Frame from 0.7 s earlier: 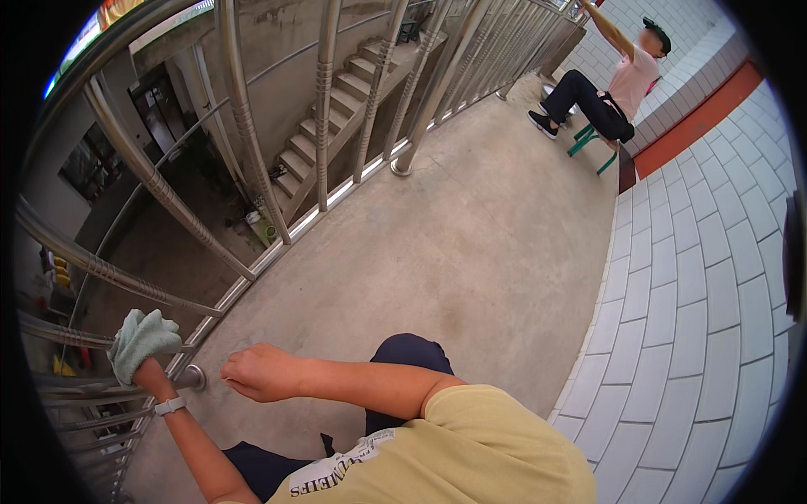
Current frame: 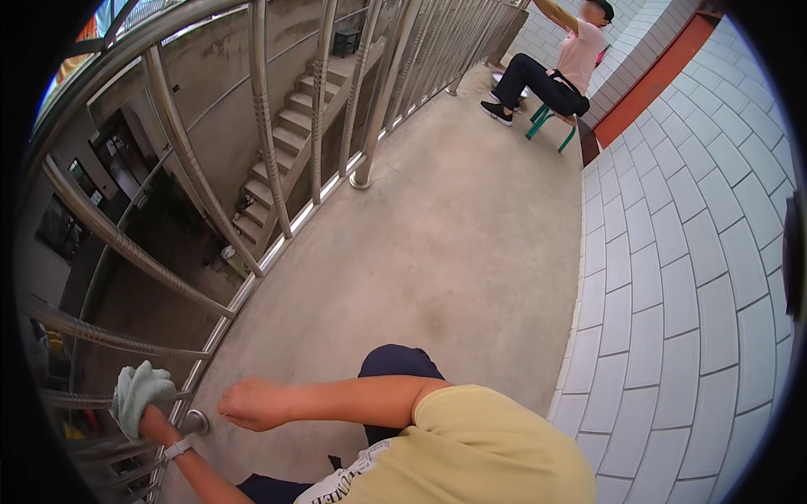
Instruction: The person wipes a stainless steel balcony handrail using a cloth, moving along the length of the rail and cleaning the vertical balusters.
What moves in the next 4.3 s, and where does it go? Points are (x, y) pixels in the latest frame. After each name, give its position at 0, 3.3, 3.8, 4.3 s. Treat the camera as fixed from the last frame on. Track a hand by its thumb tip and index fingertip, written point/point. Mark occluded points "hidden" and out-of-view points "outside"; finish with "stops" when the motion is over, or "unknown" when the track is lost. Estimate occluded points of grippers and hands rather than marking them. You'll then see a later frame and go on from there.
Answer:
light green cloth: (140, 394) (183, 394) (150, 387) (159, 379)
left hand: (136, 380)/(131, 370) (144, 380)/(148, 380) (152, 367)/(157, 372) (160, 362)/(166, 370)

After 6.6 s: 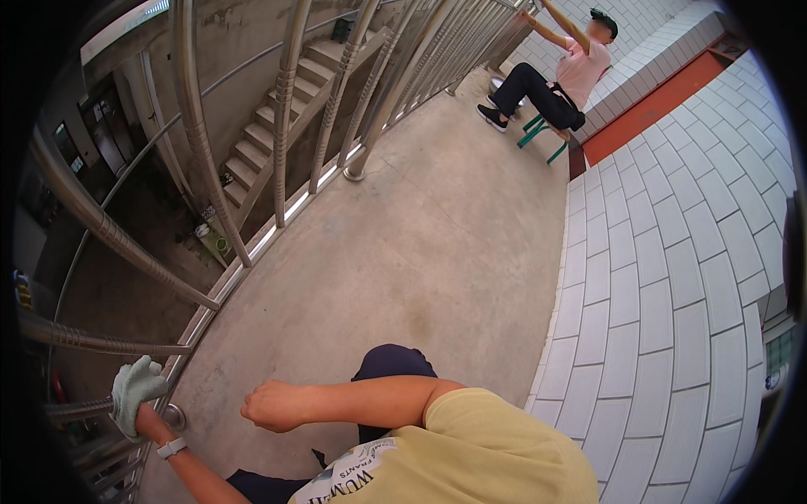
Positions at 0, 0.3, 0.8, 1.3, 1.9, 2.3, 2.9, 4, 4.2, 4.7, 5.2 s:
light green cloth: (136, 391) (136, 391) (137, 389) (137, 388) (95, 366) (93, 368) (92, 341) (95, 339) (119, 361) (162, 382) (164, 380)
right hand: (261, 418)/(262, 412) (263, 419)/(264, 414) (264, 424)/(264, 416) (260, 427)/(259, 418) (274, 436)/(273, 427) (288, 441)/(287, 430) (191, 357)/(183, 344) unknown

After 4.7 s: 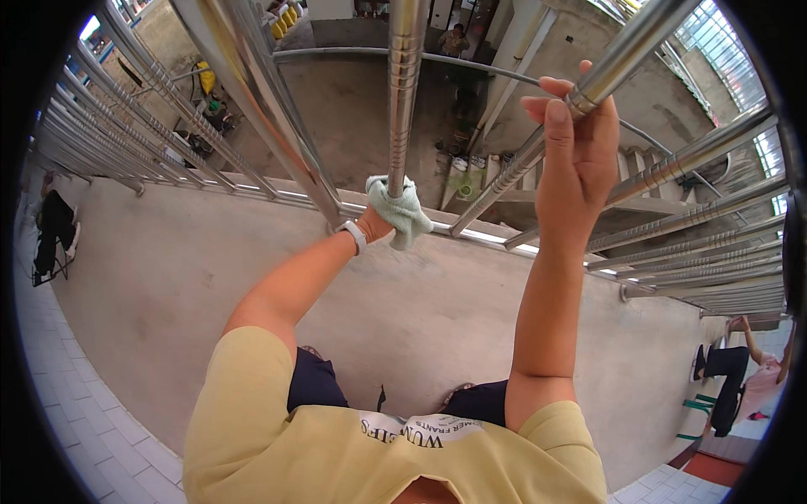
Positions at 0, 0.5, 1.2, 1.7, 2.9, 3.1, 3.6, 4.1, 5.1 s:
light green cloth: (400, 208) (394, 206) (401, 126) (398, 196) (395, 209) (395, 206) (401, 171) (398, 143) (400, 179)
left hand: (411, 189)/(412, 193) (413, 201)/(409, 197) (422, 113)/(417, 84) (422, 192)/(419, 177) (415, 210)/(412, 200) (413, 208)/(410, 196) (422, 165)/(419, 153) (420, 127)/(422, 110) (424, 163)/(422, 162)
right hand: (562, 102)/(582, 65) (554, 100)/(568, 67) (558, 103)/(571, 68) (558, 101)/(575, 67) (552, 94)/(566, 74) stops

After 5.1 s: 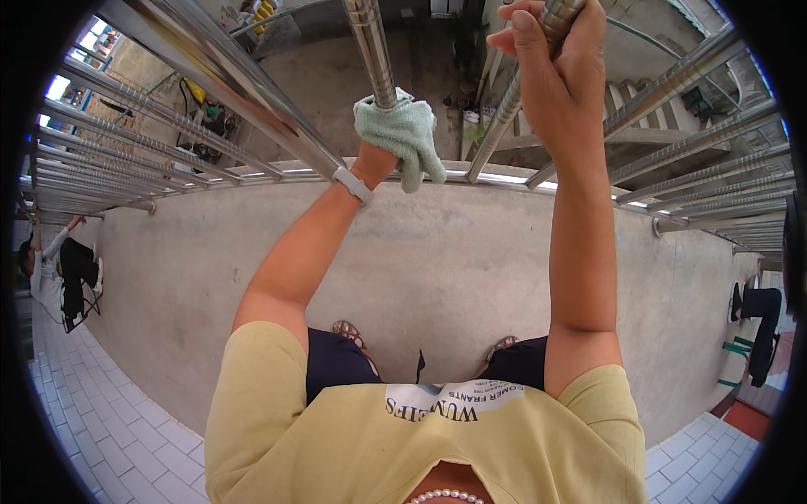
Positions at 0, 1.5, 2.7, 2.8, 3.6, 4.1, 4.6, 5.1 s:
light green cloth: (401, 134) (406, 168) (388, 101) (389, 101) (392, 115) (401, 133) (404, 146) (408, 153)
left hand: (423, 113)/(421, 111) (427, 159)/(424, 159) (389, 65)/(406, 58) (391, 71)/(404, 59) (402, 88)/(405, 75) (422, 109)/(420, 103) (424, 124)/(419, 121) (422, 130)/(421, 131)
right hand: (529, 9)/outside (524, 20)/outside (527, 24)/outside (527, 24)/outside (523, 22)/outside (514, 22)/outside (504, 29)/outside (511, 31)/outside

